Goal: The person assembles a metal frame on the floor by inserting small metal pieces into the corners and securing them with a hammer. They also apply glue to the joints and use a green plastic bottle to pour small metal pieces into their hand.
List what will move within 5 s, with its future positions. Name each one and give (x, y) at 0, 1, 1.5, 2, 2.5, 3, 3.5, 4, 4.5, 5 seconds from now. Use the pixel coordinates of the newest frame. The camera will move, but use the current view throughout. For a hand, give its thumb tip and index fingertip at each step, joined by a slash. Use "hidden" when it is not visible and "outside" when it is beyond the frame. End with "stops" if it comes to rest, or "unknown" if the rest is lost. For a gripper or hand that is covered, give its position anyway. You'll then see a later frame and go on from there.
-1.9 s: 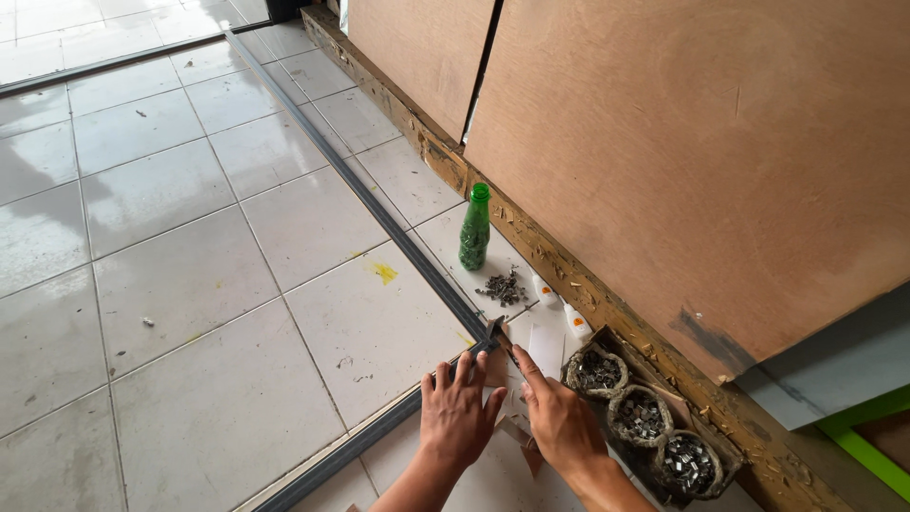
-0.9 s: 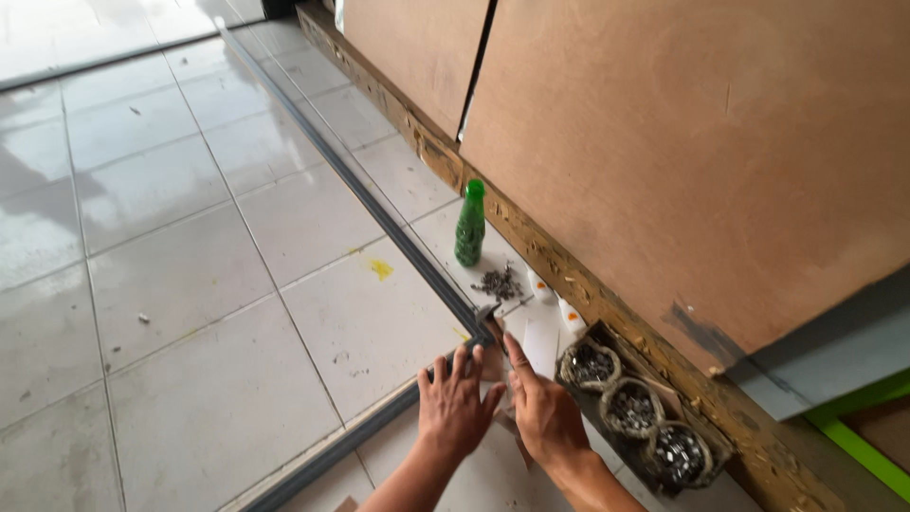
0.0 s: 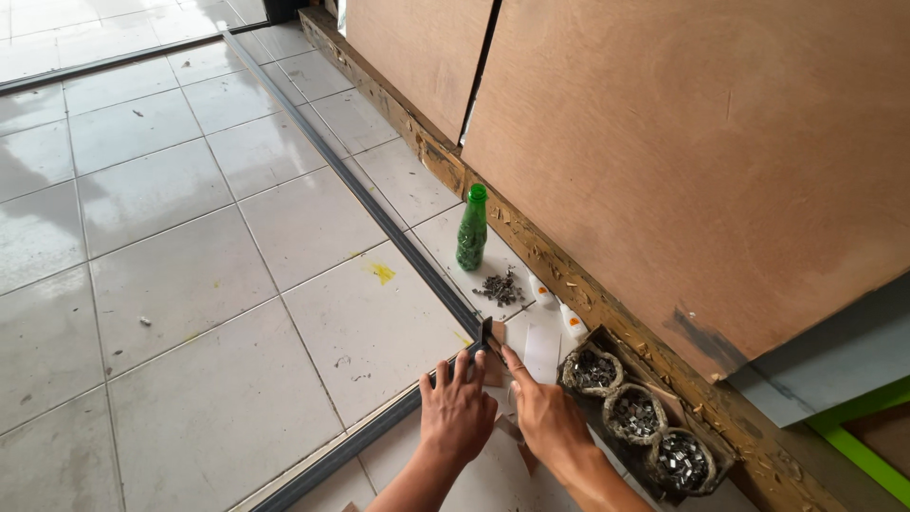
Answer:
hammer with wooden handle: (499, 350) (440, 475) stops
small white glue bottle: (543, 292) (543, 292) (543, 292) (543, 292) (543, 292) (543, 292) (534, 283) (532, 289) (520, 331) (514, 345)
small triangular plywood piece: hidden (496, 425) (499, 359) (483, 335) (489, 338) stops
left hand: (488, 396)/(479, 352) (481, 427)/(480, 420) (500, 359)/(491, 346) (485, 349)/(484, 329) (487, 350)/(487, 334) (483, 342)/(482, 318) (490, 348)/(489, 332) (459, 356)/(466, 340) (498, 387)/(490, 339) (499, 384)/(492, 341)
right hand: (516, 386)/(514, 343) (513, 432)/(518, 434) (505, 366)/(498, 360) (489, 341)/(491, 334) (500, 347)/(498, 342) (543, 314)/(541, 302) (551, 297)/(550, 310) (517, 297)/(534, 301) (509, 335)/(514, 343) (505, 348)/(515, 353)

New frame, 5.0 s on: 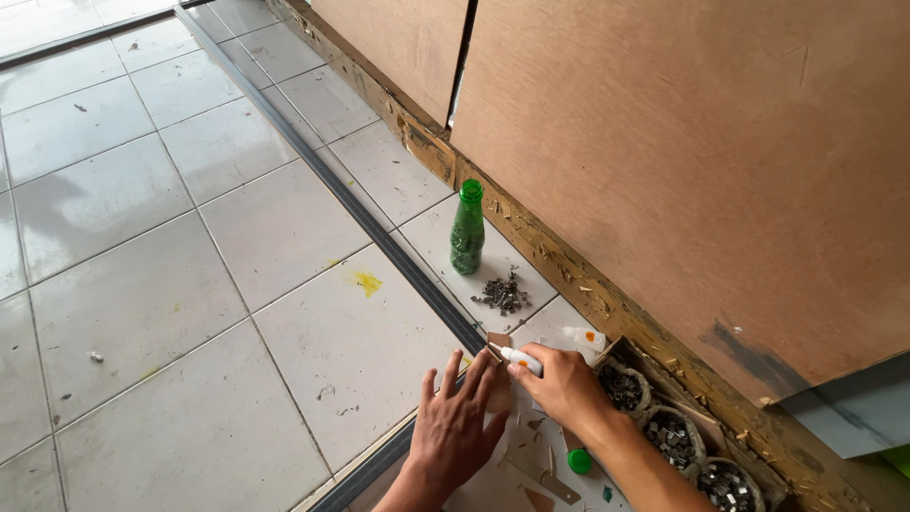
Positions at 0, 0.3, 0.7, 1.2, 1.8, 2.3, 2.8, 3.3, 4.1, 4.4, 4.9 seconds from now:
small white glue bottle: (522, 361) (521, 361) (519, 359) (518, 358) (542, 358) (524, 387) (522, 383) (529, 376) (535, 363) (528, 361) (460, 368)
left hand: (508, 411)/(497, 361) (513, 409)/(495, 362) (514, 409)/(496, 364) (512, 409)/(495, 365) (485, 383)/(492, 360) (453, 363)/(499, 363) (459, 364)/(498, 364) (459, 363)/(496, 362) (456, 372)/(496, 362) (483, 388)/(487, 369) (466, 375)/(465, 366)
right hand: (512, 367)/(524, 371) (514, 369)/(526, 375) (514, 366)/(532, 373) (514, 365)/(533, 374) (532, 363)/(532, 349) (523, 395)/(530, 401) (513, 389)/(526, 396) (520, 386)/(539, 392) (526, 372)/(527, 377) (519, 373)/(519, 362) (487, 406)/(487, 370)

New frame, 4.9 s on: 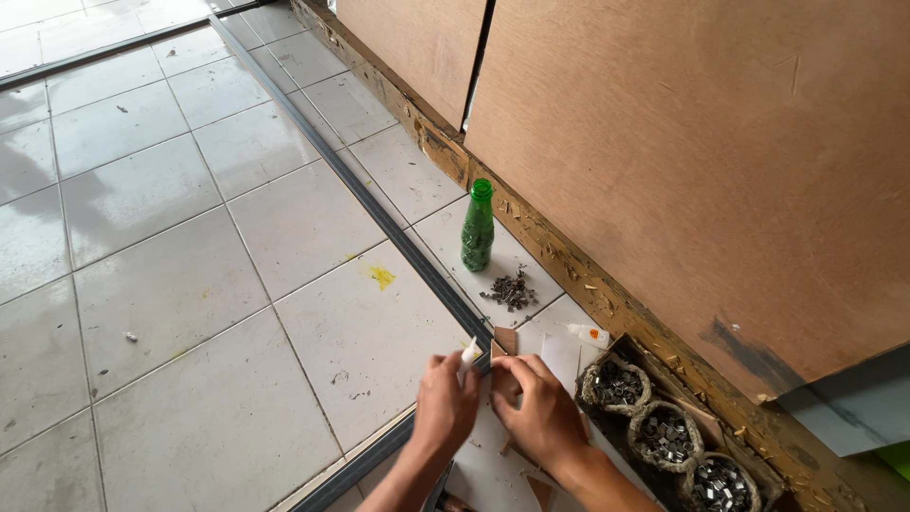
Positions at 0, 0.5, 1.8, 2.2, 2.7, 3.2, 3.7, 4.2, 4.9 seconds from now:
large dark gray rectangular frame: (429, 273) (429, 273) (429, 273) (429, 273) (429, 273) (429, 273) (332, 467) (307, 449) (265, 436)
small white glue bottle: (466, 358) (467, 354) (467, 366) (468, 365) (435, 371) (439, 426) (404, 424) (398, 393) (413, 369)
left hand: (473, 365)/(471, 357) (461, 365)/(457, 354) (451, 373)/(458, 376) (446, 374)/(456, 381) (433, 378)/(436, 366) (454, 431)/(430, 432) outside (279, 485)/(233, 498) (309, 389)/(268, 402)
right hand: (491, 395)/(492, 361) (514, 390)/(503, 349) (508, 388)/(501, 354) (507, 388)/(501, 354) (509, 388)/(492, 347) (438, 427)/(443, 399) (398, 414)/(402, 407) (398, 395)/(402, 382) (414, 377)/(416, 366)

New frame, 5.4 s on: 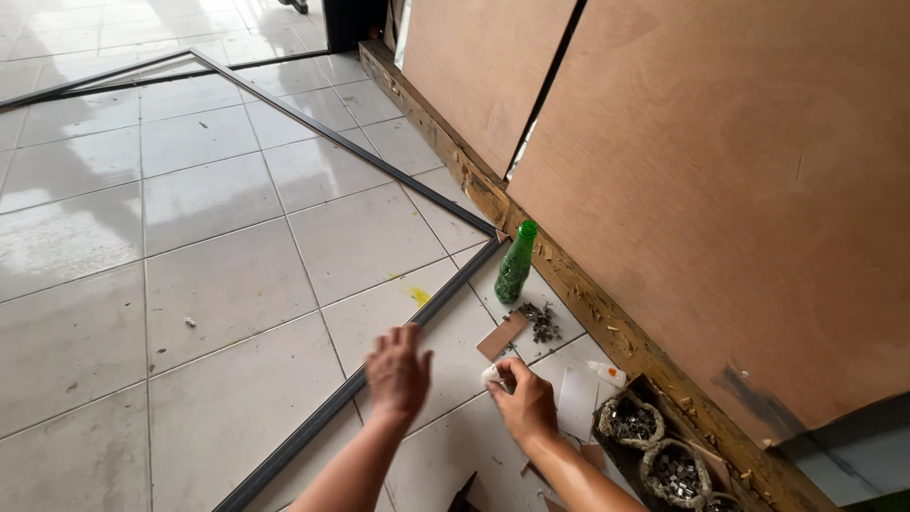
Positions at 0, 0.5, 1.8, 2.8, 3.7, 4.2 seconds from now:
large dark gray rectangular frame: (330, 408) (330, 408) (330, 408) (317, 430) (345, 422) (345, 422)
small white glue bottle: (493, 377) (500, 411) stops
small rectangular plywood strip: (502, 336) (494, 346) outside outside stops
left hand: (430, 352)/(420, 329) (434, 401)/(435, 372) outside outside outside outside/(308, 455)
right hand: (488, 385)/(493, 375) (501, 341)/(488, 344) outside outside outside (399, 436)/(396, 416)

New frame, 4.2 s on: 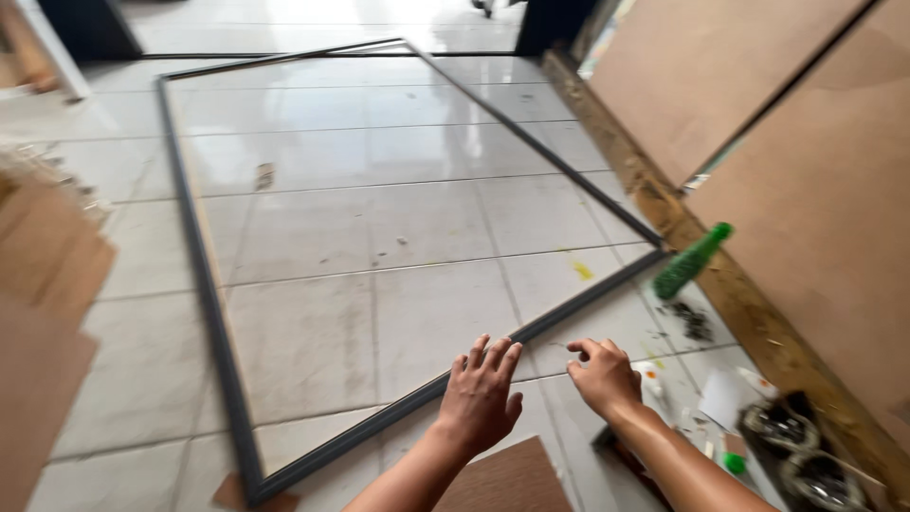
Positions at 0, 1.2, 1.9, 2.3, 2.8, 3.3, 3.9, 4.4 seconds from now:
small metal fastener pieces: hidden hidden (712, 329) (715, 333) (710, 328) (657, 318) (380, 425) (248, 479)
left hand: (517, 396)/(517, 347) (657, 383)/(660, 342) (695, 382)/(698, 346) (696, 379)/(698, 345) (692, 378)/(696, 346) (620, 326)/(623, 331) (322, 431)/(338, 442) outside/(239, 502)
right hand: (574, 363)/(569, 350) (708, 340)/(708, 350) (713, 333)/(710, 328) (718, 338)/(720, 335) (715, 335)/(709, 335) (658, 318)/(654, 323) (381, 426)/(376, 424) (252, 478)/(239, 478)

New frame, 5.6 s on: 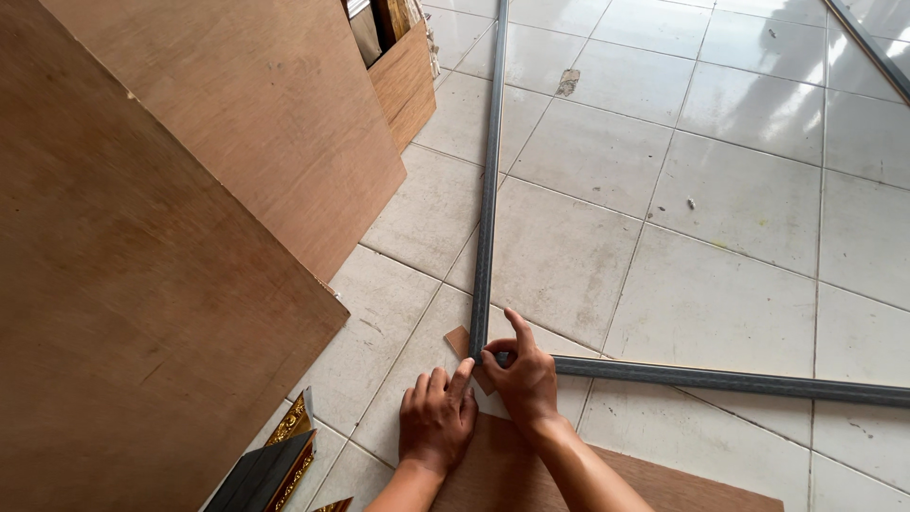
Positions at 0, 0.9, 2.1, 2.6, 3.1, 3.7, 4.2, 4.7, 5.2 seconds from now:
right hand: (487, 355)/(506, 311) (494, 352)/(493, 351) stops

